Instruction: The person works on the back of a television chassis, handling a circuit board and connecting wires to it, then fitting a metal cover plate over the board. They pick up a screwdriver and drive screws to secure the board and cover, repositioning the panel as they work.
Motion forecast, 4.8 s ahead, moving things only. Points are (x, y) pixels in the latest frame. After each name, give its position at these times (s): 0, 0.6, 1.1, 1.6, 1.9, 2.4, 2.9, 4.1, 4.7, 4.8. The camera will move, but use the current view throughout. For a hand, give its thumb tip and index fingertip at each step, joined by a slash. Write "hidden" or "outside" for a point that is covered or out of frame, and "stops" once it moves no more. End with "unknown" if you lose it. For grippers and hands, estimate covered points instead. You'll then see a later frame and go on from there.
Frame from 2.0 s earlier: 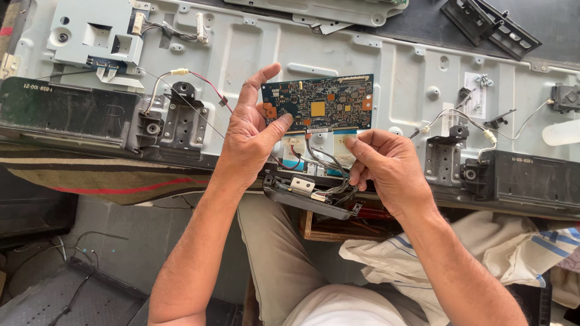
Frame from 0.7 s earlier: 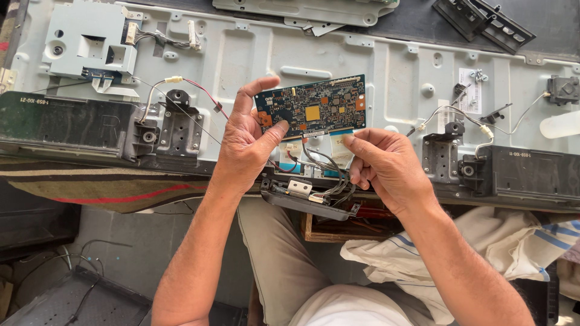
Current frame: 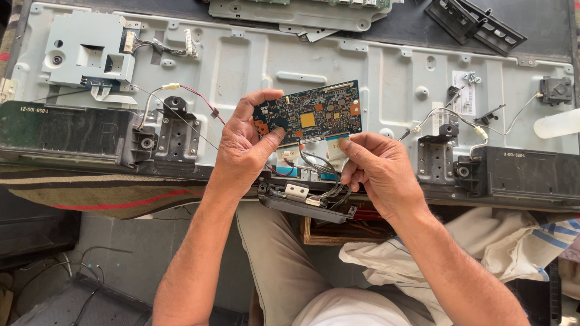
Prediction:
small blue circuit board: (307, 114) (308, 116) (301, 119) (297, 128) (303, 121) stops
white ribbon cable with blue ends: (336, 154) (335, 153) (333, 150) (325, 151) (323, 150) (325, 151) (324, 153) (323, 153) (329, 152) (329, 152)
left hand: (284, 133)/(280, 95) (285, 134)/(283, 95) (278, 137)/(277, 98) (304, 130)/(307, 99) (320, 142)/(290, 122) (323, 139)/(306, 93) (319, 142)/(302, 102) (320, 143)/(295, 100) (321, 146)/(286, 110) (322, 147)/(286, 112)
right hand: (346, 142)/(340, 147) (349, 142)/(342, 145) (345, 137)/(338, 141) (336, 139)/(327, 144) (335, 138)/(324, 144) (335, 139)/(326, 148) (338, 144)/(322, 150) (336, 143)/(322, 150) (342, 141)/(330, 147) (343, 138)/(329, 146)

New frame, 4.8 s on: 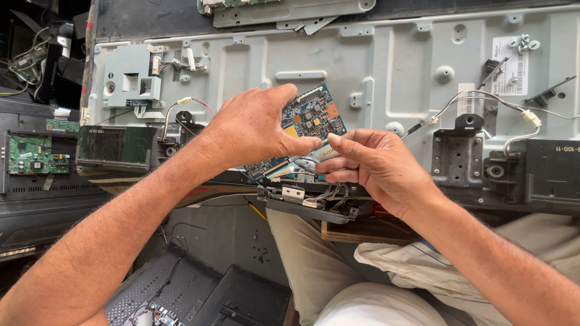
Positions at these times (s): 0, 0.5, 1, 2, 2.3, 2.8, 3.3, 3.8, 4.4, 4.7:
small blue circuit board: (296, 127) (300, 125) (306, 100) (317, 96) (321, 95) (317, 100) (305, 103) (306, 102) stops
left hand: (316, 148)/(283, 114) (312, 136)/(290, 116) (320, 92)/(338, 69) (294, 146)/(300, 137) (293, 151)/(303, 143) (296, 231)/(297, 199) (299, 199)/(295, 169) (296, 186)/(287, 149) (276, 141)/(277, 121) (278, 139)/(275, 118)
right hand: (338, 138)/(327, 146) (340, 139)/(338, 151) (367, 107)/(379, 71) (359, 84)/(361, 72) (362, 87)/(366, 73) (357, 99)/(369, 62) (319, 116)/(315, 85) (321, 118)/(314, 90) (384, 103)/(377, 87) (386, 107)/(383, 82)

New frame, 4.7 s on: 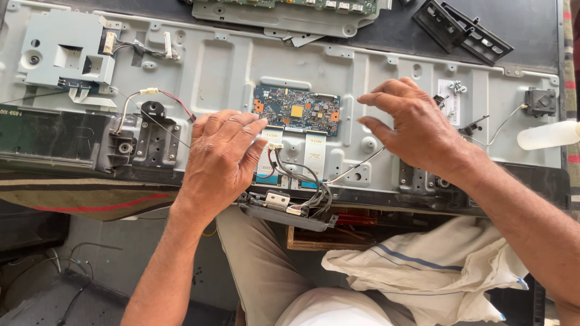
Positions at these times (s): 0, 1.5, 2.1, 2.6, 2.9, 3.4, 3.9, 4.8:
green main board on metal bracket: (288, 11) (288, 11) (288, 11) (288, 11) (288, 11) outside outside outside
left hand: (263, 143)/(262, 121) (219, 133)/(221, 134) (206, 131)/(212, 142) (216, 125)/(214, 135) (260, 97)/(246, 101) (292, 56)/(282, 49) (310, 55)/(291, 27) (306, 48)/(297, 33)
right hand: (362, 122)/(360, 101) (373, 199)/(378, 194) (507, 170)/(505, 166) (461, 142)/(464, 134) (385, 52)/(395, 55) (358, 36)/(359, 34) outside outside

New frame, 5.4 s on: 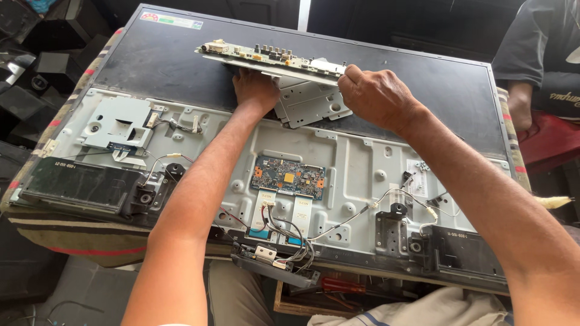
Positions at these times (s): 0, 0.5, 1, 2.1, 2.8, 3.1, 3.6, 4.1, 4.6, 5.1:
green main board on metal bracket: (272, 61) (273, 59) (273, 55) (280, 55) (282, 58) (280, 56) (287, 72) (289, 86) (293, 94) (293, 94)
grey metal cover plate: (308, 101) (314, 102) (314, 102) (304, 93) (283, 94) (273, 89) (270, 125) (298, 163) (347, 144) (401, 115)
left hand: (284, 69)/(268, 54) (304, 86)/(272, 51) (306, 81)/(277, 48) (363, 112)/(378, 99) (320, 119)/(329, 107) (294, 113)/(294, 106) (283, 163)/(288, 150) (298, 217)/(318, 197) (338, 196)/(356, 181) (344, 151)/(365, 142)
right hand: (351, 83)/(354, 86) (345, 90)/(352, 83) (346, 80)/(352, 79) (340, 83)/(346, 75) (343, 81)/(344, 75) (343, 80)/(348, 78) (342, 99)/(348, 99) (342, 125)/(342, 123) (384, 129)/(376, 130) (440, 116)/(437, 107)

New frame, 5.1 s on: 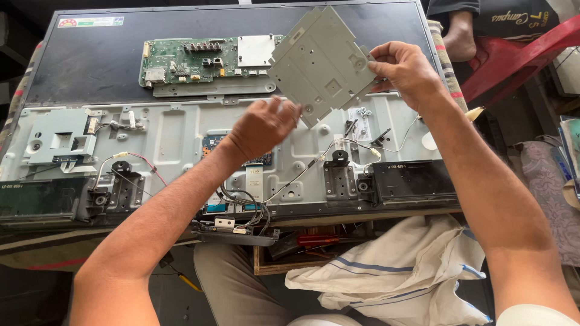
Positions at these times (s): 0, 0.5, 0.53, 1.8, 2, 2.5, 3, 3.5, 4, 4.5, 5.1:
grey metal cover plate: (323, 66) (310, 63) (308, 66) (296, 85) (292, 58) (293, 103) (330, 248) (342, 221) (300, 174) (282, 163) (288, 117)
black plastic module with wires: (236, 235) (236, 235) (236, 235) (236, 235) (236, 235) (236, 235) (236, 235) (236, 235) (236, 235) (236, 235) (245, 243)
left hand: (286, 114)/(302, 101) (276, 72)/(260, 37) (275, 73)/(264, 44) (239, 100)/(244, 93) (240, 95)/(242, 97) (242, 136)/(245, 141) (256, 309)/(266, 288) (286, 266)/(289, 269) (246, 229)/(253, 225) (238, 216)/(244, 214) (249, 214)/(242, 197)
right hand: (364, 58)/(361, 51) (366, 69)/(367, 62) (365, 72)/(367, 65) (356, 74)/(355, 72) (355, 36)/(353, 28) (349, 51)/(335, 55) (435, 186)/(409, 172) (418, 190)/(398, 175) (364, 149)/(350, 140) (343, 140)/(329, 138) (331, 95)/(320, 86)

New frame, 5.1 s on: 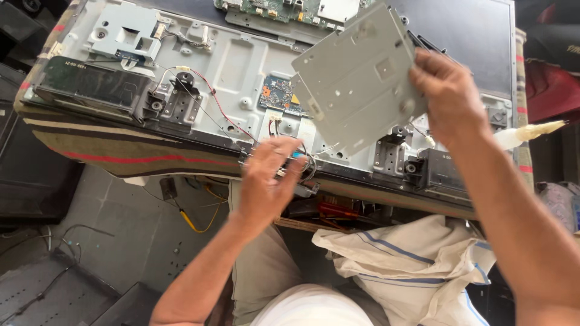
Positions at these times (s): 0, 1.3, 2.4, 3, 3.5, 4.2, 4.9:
grey metal cover plate: (358, 80) (316, 93) (297, 116) (291, 119) (288, 82) (283, 79) (280, 77)
black plastic module with wires: (295, 184) (297, 182) (293, 181) (293, 179) (290, 131) stops
left hand: (302, 160)/(299, 142) (287, 179)/(280, 173) (279, 189)/(293, 166) (270, 189)/(289, 173) (285, 133)/(300, 103) (290, 132)/(302, 101) (293, 129)/(306, 99)
right hand: (413, 68)/(403, 57) (342, 52)/(343, 54) (313, 80)/(313, 75) (308, 83)/(310, 75) stops

